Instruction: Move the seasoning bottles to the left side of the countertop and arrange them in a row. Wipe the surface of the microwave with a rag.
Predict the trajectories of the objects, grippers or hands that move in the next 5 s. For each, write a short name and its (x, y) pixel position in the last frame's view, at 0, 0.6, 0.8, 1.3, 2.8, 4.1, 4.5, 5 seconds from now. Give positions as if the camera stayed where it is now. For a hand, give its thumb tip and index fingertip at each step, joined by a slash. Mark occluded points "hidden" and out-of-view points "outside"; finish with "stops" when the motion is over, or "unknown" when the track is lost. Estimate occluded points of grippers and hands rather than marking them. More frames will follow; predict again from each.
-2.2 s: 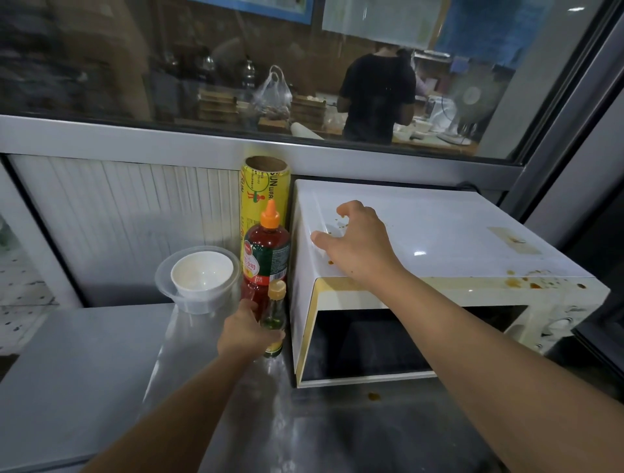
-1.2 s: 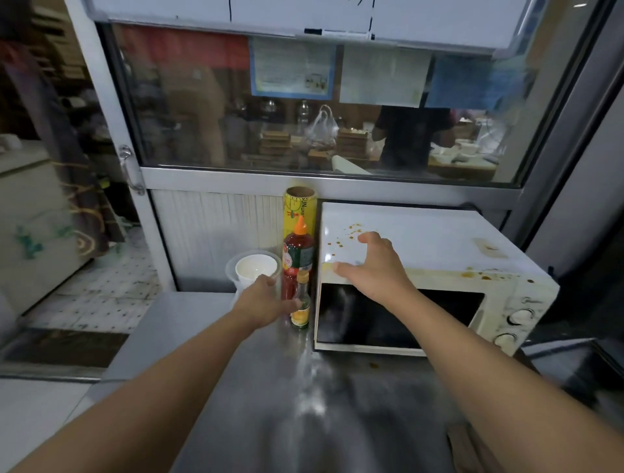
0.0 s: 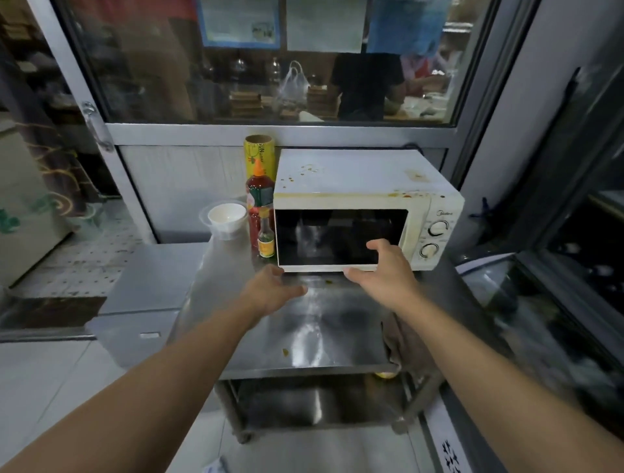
brown cloth rag: (404, 344) (404, 344) (404, 341) (392, 345) (346, 279) (311, 258) (322, 252) (323, 243)
left hand: (306, 286)/(284, 272) (372, 333)/(357, 315) (381, 332)/(366, 322) (383, 328)/(376, 319) (321, 251)/(335, 254) (251, 227)/(255, 228) (253, 232)/(253, 217) (243, 211)/(247, 203)
right hand: (345, 265)/(366, 240) (424, 335)/(437, 318) (423, 344)/(438, 325) (412, 334)/(427, 326) (414, 260)/(407, 255) (354, 236)/(346, 210) (372, 230)/(369, 221) (375, 219)/(372, 196)

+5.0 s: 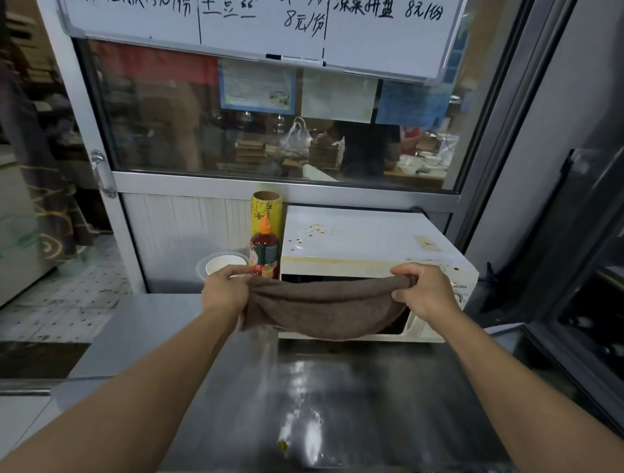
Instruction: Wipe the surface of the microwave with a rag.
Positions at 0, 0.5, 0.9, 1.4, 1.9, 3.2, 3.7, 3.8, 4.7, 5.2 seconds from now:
brown cloth rag: (327, 306) (317, 306) (304, 310) (296, 314) (318, 322) (279, 249) (300, 240) (293, 247) (307, 248) (291, 231)
left hand: (249, 279)/(254, 272) (249, 278)/(247, 279) (278, 280)/(281, 289) (281, 287)/(289, 282) (280, 307)/(286, 293) (271, 256)/(277, 247) (289, 255)/(282, 241) (288, 254)/(287, 244) (288, 247)/(292, 238) (280, 231)/(281, 227)
right hand: (392, 296)/(388, 271) (389, 289)/(388, 286) (330, 279)/(324, 287) (308, 299)/(306, 281) (315, 310)/(335, 297) (281, 243)/(274, 235) (305, 238)/(300, 227) (296, 245)/(288, 233) (309, 248)/(301, 235) (292, 229)/(288, 223)

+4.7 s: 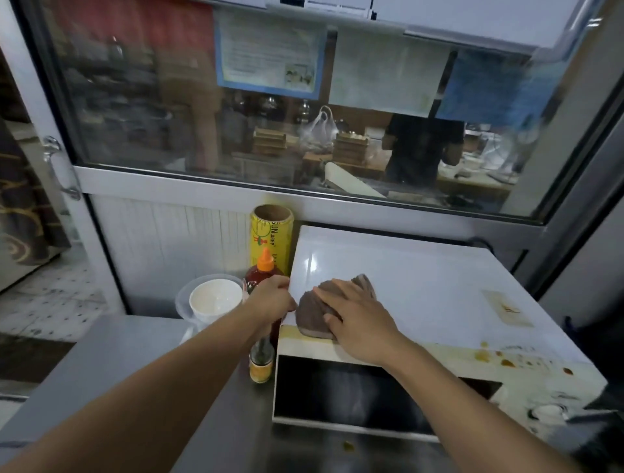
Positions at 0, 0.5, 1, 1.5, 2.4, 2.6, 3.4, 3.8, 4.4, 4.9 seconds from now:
brown cloth rag: (322, 308) (300, 273) (301, 233) (302, 239) (347, 247) (384, 250) (311, 257) (298, 233) (291, 271) (319, 296)
left hand: (293, 303)/(300, 285) (284, 274)/(287, 265) (287, 275)/(297, 272) (288, 277)/(296, 276) (285, 277)/(293, 258) (288, 279)/(295, 260) (301, 292)/(297, 266) (301, 291)/(295, 264) (284, 320)/(282, 304) (265, 322)/(263, 295)
right hand: (324, 310)/(314, 284) (302, 271)/(298, 260) (304, 230)/(300, 223) (306, 237)/(299, 225) (350, 249)/(344, 234) (386, 254)/(386, 239) (313, 260)/(308, 239) (301, 232)/(296, 221) (293, 275)/(285, 255) (321, 301)/(316, 277)

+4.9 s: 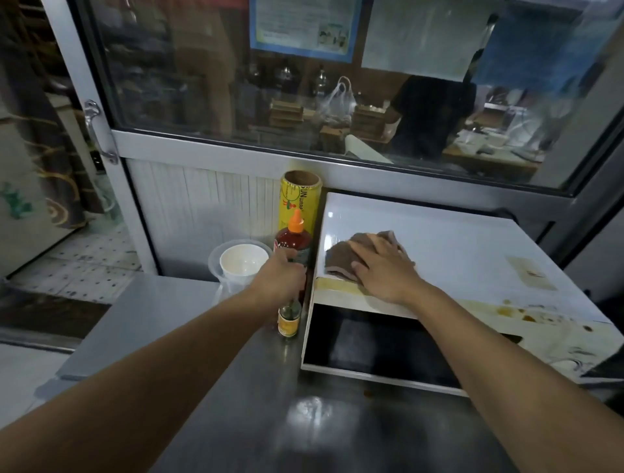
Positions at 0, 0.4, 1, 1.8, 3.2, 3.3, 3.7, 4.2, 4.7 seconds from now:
brown cloth rag: (349, 255) (378, 283) (404, 290) (377, 256) (397, 210) (428, 212) (416, 220) (442, 241) (472, 268)
left hand: (303, 273)/(298, 251) (319, 268)/(321, 249) (321, 275)/(321, 252) (338, 259)/(339, 235) (371, 222)/(372, 201) (373, 222)/(378, 203) (375, 225)/(379, 208) (395, 243)/(402, 229) (394, 263)/(407, 246)
right hand: (351, 259)/(346, 237) (380, 294)/(374, 262) (409, 303)/(400, 268) (371, 262)/(367, 238) (398, 209)/(392, 197) (428, 213)/(424, 200) (412, 223)/(409, 206) (438, 245)/(435, 226) (463, 273)/(462, 250)

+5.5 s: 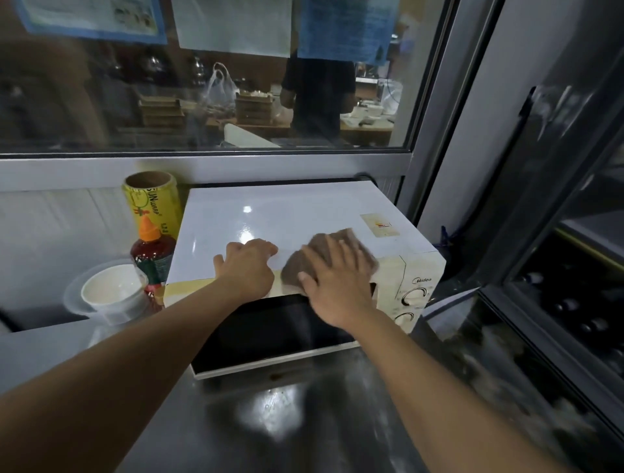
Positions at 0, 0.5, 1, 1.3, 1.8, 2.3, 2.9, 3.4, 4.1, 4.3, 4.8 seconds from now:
brown cloth rag: (320, 257) (391, 250) (389, 237) (371, 219) (361, 214) (325, 193) (338, 186) (362, 190) (365, 194) (382, 215) (413, 249)
left hand: (257, 263)/(274, 241) (309, 253)/(317, 235) (331, 234)/(333, 218) (331, 221)/(329, 207) (330, 215)/(329, 202) (304, 202)/(305, 193) (297, 203)/(300, 195) (312, 202)/(317, 190) (342, 214)/(347, 201) (342, 216)/(345, 206) (315, 256)/(332, 238)
right hand: (302, 270)/(304, 242) (376, 254)/(382, 232) (378, 242)/(384, 218) (358, 221)/(362, 203) (353, 216)/(353, 200) (321, 195)/(313, 184) (335, 186)/(334, 178) (367, 189)/(367, 183) (371, 196)/(372, 187) (388, 213)/(387, 199) (405, 252)/(410, 232)

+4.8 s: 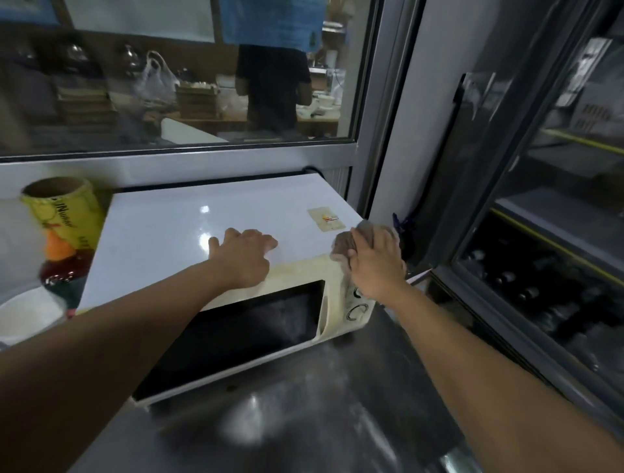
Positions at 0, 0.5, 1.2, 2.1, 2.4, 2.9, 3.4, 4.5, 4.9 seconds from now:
brown cloth rag: (359, 242) (353, 247) (279, 266) (292, 268) (286, 267) (257, 274) (225, 281) (176, 293) (187, 290)
left hand: (257, 259)/(275, 238) (247, 267)/(260, 253) (201, 285)/(213, 259) (193, 292)/(204, 261) (140, 308)/(148, 272) (105, 324)/(115, 285) (102, 323)/(113, 284) (88, 332)/(97, 292) (86, 333)/(94, 292)
right hand: (350, 246)/(354, 224) (346, 252)/(347, 231) (263, 284)/(262, 257) (279, 286)/(277, 254) (279, 286)/(271, 253) (251, 296)/(242, 261) (207, 313)/(197, 274) (166, 318)/(151, 283) (167, 322)/(160, 284)

